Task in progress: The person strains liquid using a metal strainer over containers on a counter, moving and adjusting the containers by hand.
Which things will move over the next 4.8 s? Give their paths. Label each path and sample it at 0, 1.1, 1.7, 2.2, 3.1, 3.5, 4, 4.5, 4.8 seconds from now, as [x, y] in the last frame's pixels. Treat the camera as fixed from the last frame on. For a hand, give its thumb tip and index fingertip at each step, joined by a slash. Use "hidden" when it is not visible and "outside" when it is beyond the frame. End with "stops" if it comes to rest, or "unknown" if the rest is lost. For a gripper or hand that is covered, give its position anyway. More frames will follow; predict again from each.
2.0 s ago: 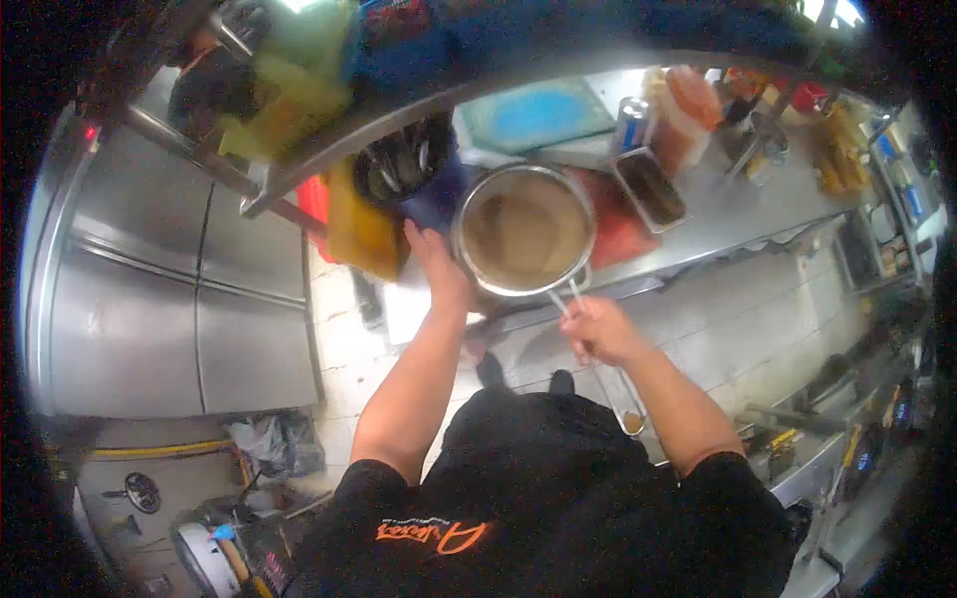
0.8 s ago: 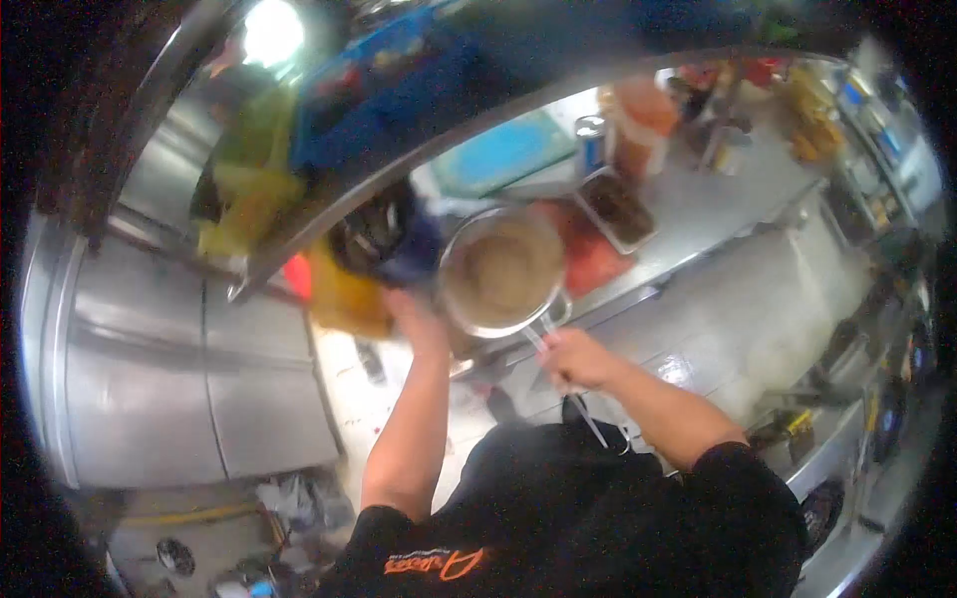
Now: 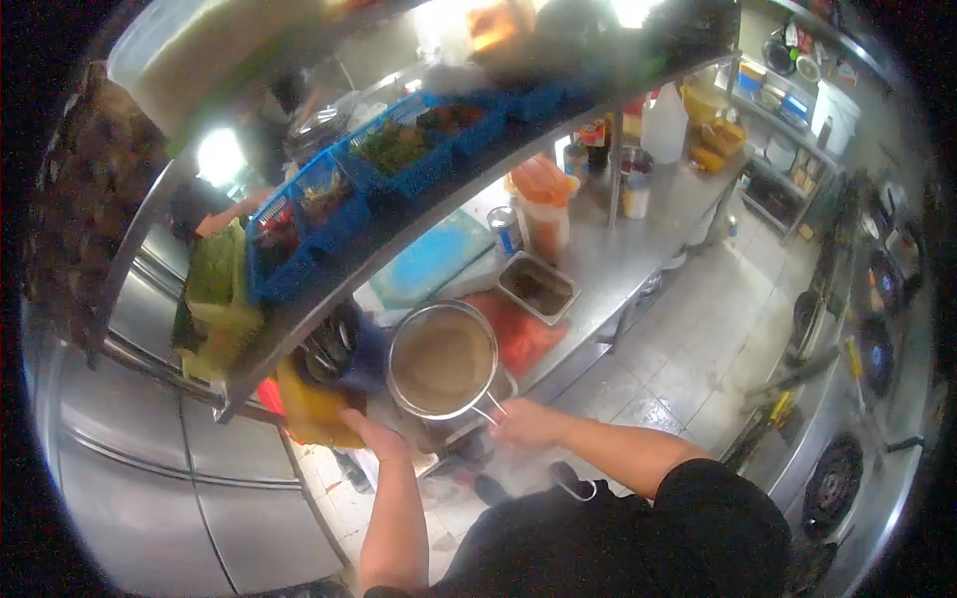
round metal mesh strainer: [443, 360] [434, 373] [438, 374] [436, 377] [433, 380] [428, 382] [428, 385] [445, 386] [444, 393]
left hand: [350, 409]/[353, 397] [360, 406]/[355, 394] [351, 400]/[363, 376] [350, 406]/[348, 395] [353, 404]/[353, 388] [343, 408]/[349, 392] [341, 409]/[353, 398] [397, 478]/[400, 475] [411, 496]/[413, 494]
right hand: [491, 440]/[494, 441] [492, 441]/[496, 446] [488, 443]/[492, 442] [490, 449]/[489, 446] [490, 452]/[489, 447] [485, 453]/[484, 449] [487, 449]/[484, 445] [510, 431]/[515, 434] [510, 440]/[513, 442]

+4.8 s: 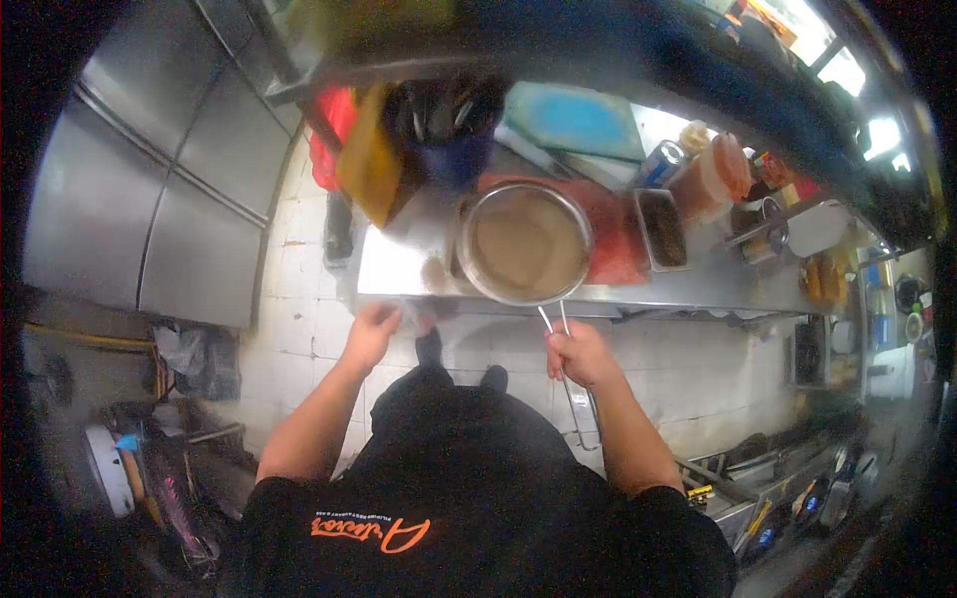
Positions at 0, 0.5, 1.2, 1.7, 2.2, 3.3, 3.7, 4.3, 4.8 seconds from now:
round metal mesh strainer: [525, 244] [535, 240] [546, 243] [552, 244] [544, 242] [560, 230] [531, 243] [546, 232] [562, 227]
left hand: [398, 313]/[397, 311] [489, 334]/[481, 319] [473, 300]/[459, 286] [453, 291]/[436, 276] [380, 362]/[369, 355] [366, 397]/[352, 391] [362, 391]/[349, 387] outside outside

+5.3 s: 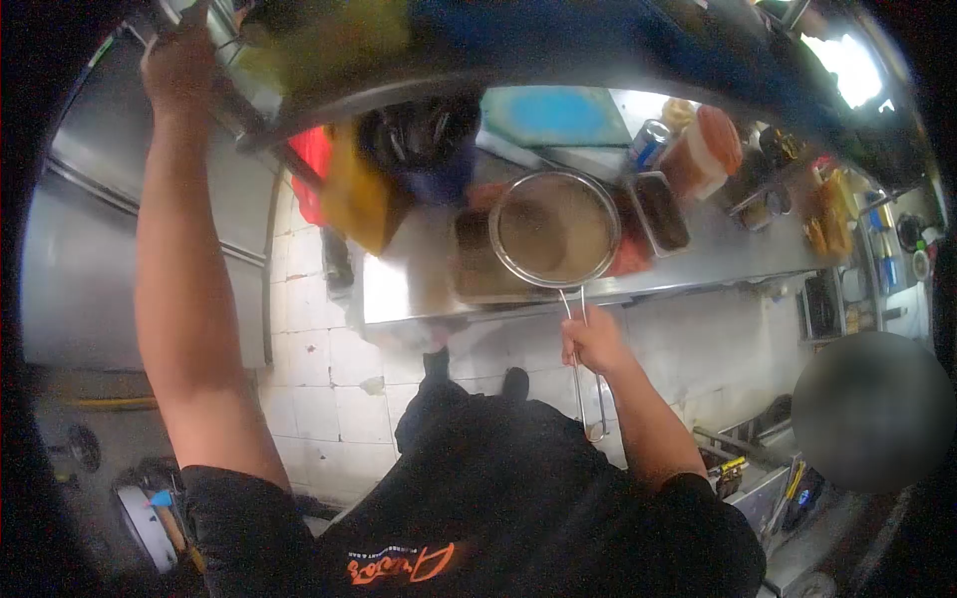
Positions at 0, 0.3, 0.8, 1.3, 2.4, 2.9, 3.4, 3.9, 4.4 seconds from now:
round metal mesh strainer: [555, 227] [522, 244] [528, 252] [537, 245] [541, 246] [541, 250] [541, 242] [542, 238] [530, 247]
left hand: [198, 18]/[207, 9] [197, 32]/[201, 4] [206, 28]/[203, 3] [205, 19]/outside [210, 18]/[209, 15] [200, 5]/[204, 13] [221, 9]/[211, 18] [162, 40]/[185, 19] [169, 36]/[187, 15]

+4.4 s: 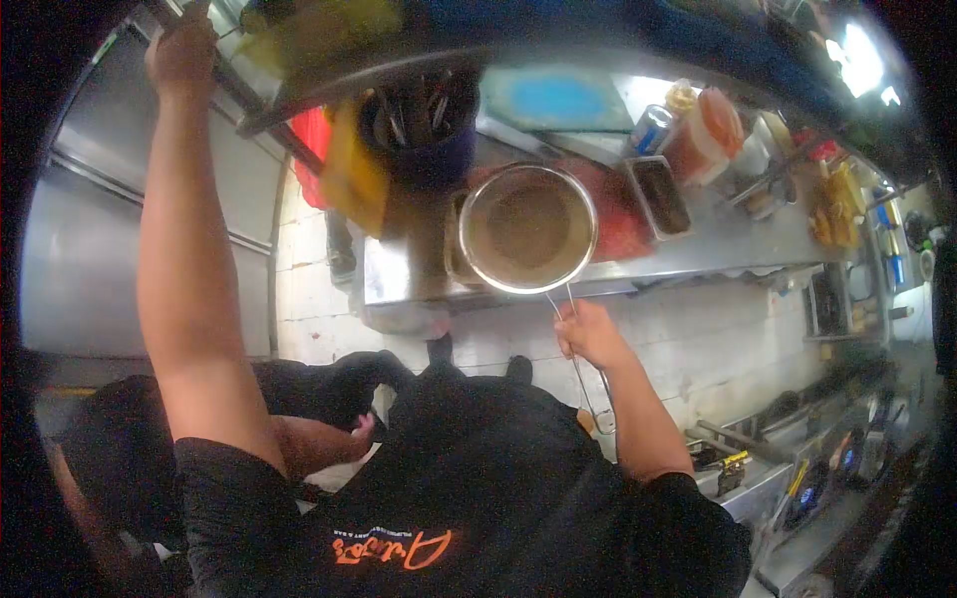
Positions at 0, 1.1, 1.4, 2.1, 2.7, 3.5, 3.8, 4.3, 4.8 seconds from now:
round metal mesh strainer: [528, 229] [555, 206] [547, 204] [563, 219] [566, 224] [559, 215] [564, 217] [541, 227] [531, 222]
left hand: [171, 30]/[188, 9] [194, 28]/[200, 4] [194, 14]/[197, 8] outside/[200, 8] [258, 88]/[206, 87] [435, 184]/[421, 177] [439, 184]/[425, 179] [438, 184]/[422, 179] [435, 184]/[417, 180]

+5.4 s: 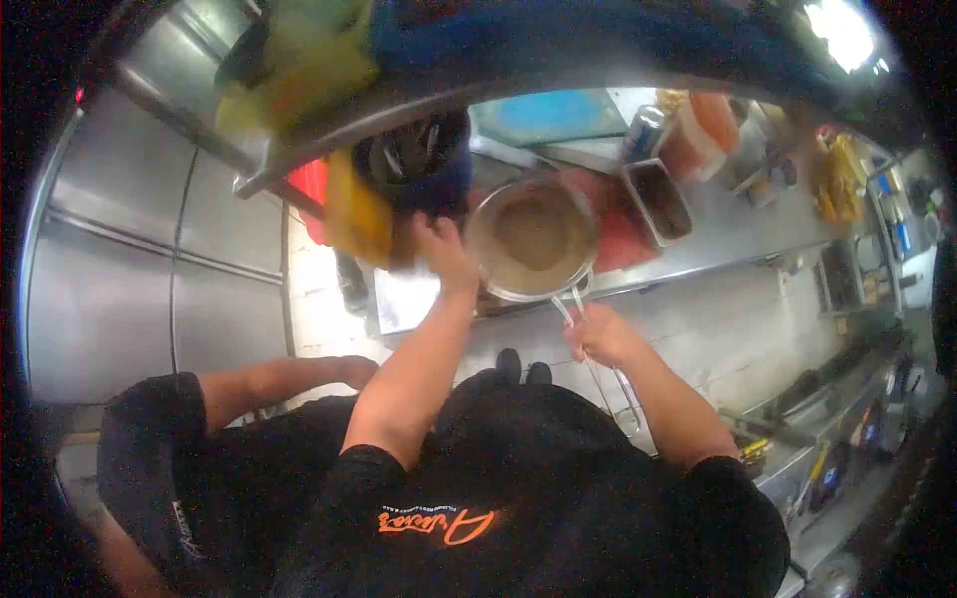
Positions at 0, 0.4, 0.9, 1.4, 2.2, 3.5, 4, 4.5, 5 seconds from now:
round metal mesh strainer: [532, 238] [540, 224] [562, 202] [581, 198] [565, 199] [562, 216] [540, 221] [504, 216] [555, 183]
large rectangular metal pan: [501, 295] [501, 295] [501, 295] [501, 295] [501, 295] [501, 295] [501, 295] [556, 234] [719, 180]
small rectangular metal container: [658, 200] [658, 200] [658, 200] [658, 200] [658, 200] [691, 201] [724, 222] stops
left hand: [443, 223]/[419, 215] [450, 215]/[428, 209] [468, 277]/[473, 280] [661, 297]/[657, 306] [652, 332]/[638, 325] [638, 362]/[626, 356] [626, 366]/[614, 358] [578, 392]/[569, 383] [590, 377]/[584, 364]
right hand: [571, 326]/[570, 325] [588, 315]/[585, 312] [642, 271]/[637, 265] [652, 265]/[646, 264] [606, 285]/[593, 280] [700, 243]/[702, 229] [640, 248]/[639, 230] [628, 221]/[626, 212] [770, 183]/[770, 168]

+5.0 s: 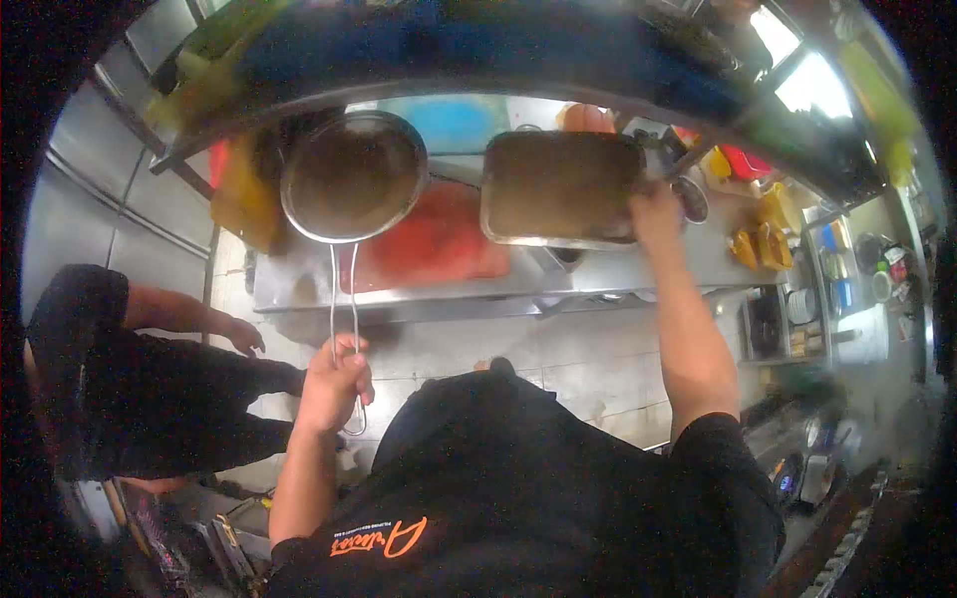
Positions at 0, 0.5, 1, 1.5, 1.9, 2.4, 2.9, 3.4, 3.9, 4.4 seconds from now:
round metal mesh strainer: [354, 176] [413, 189] [437, 201] [310, 232] [303, 251] [301, 249] [291, 255] [283, 235] [311, 237] [327, 238]
large rectangular metal pan: [562, 188] [581, 212] [588, 209] [467, 261] [418, 247] [418, 247] [415, 242] [435, 227] [520, 152] [498, 156]
small rectangular metal container: [565, 256] [565, 256] [565, 256] [565, 256] [565, 256] [504, 199] [462, 206] stops
left hand: [362, 358]/[363, 346] [416, 357]/[416, 348] [431, 364]/[430, 354] [359, 379]/[357, 370] [361, 396]/[360, 388] [362, 395]/[359, 386] [359, 399]/[357, 390] [351, 404]/[349, 392] [364, 401]/[362, 391] [378, 406]/[376, 396]
right hand: [634, 197]/[641, 184] [647, 227]/[649, 218] [653, 227]/[653, 220] [508, 269]/[507, 263] [589, 227]/[595, 225] [523, 203]/[536, 207] [466, 256]/[471, 235] [506, 233]/[509, 216] [568, 136]/[573, 117] [548, 138]/[556, 131]

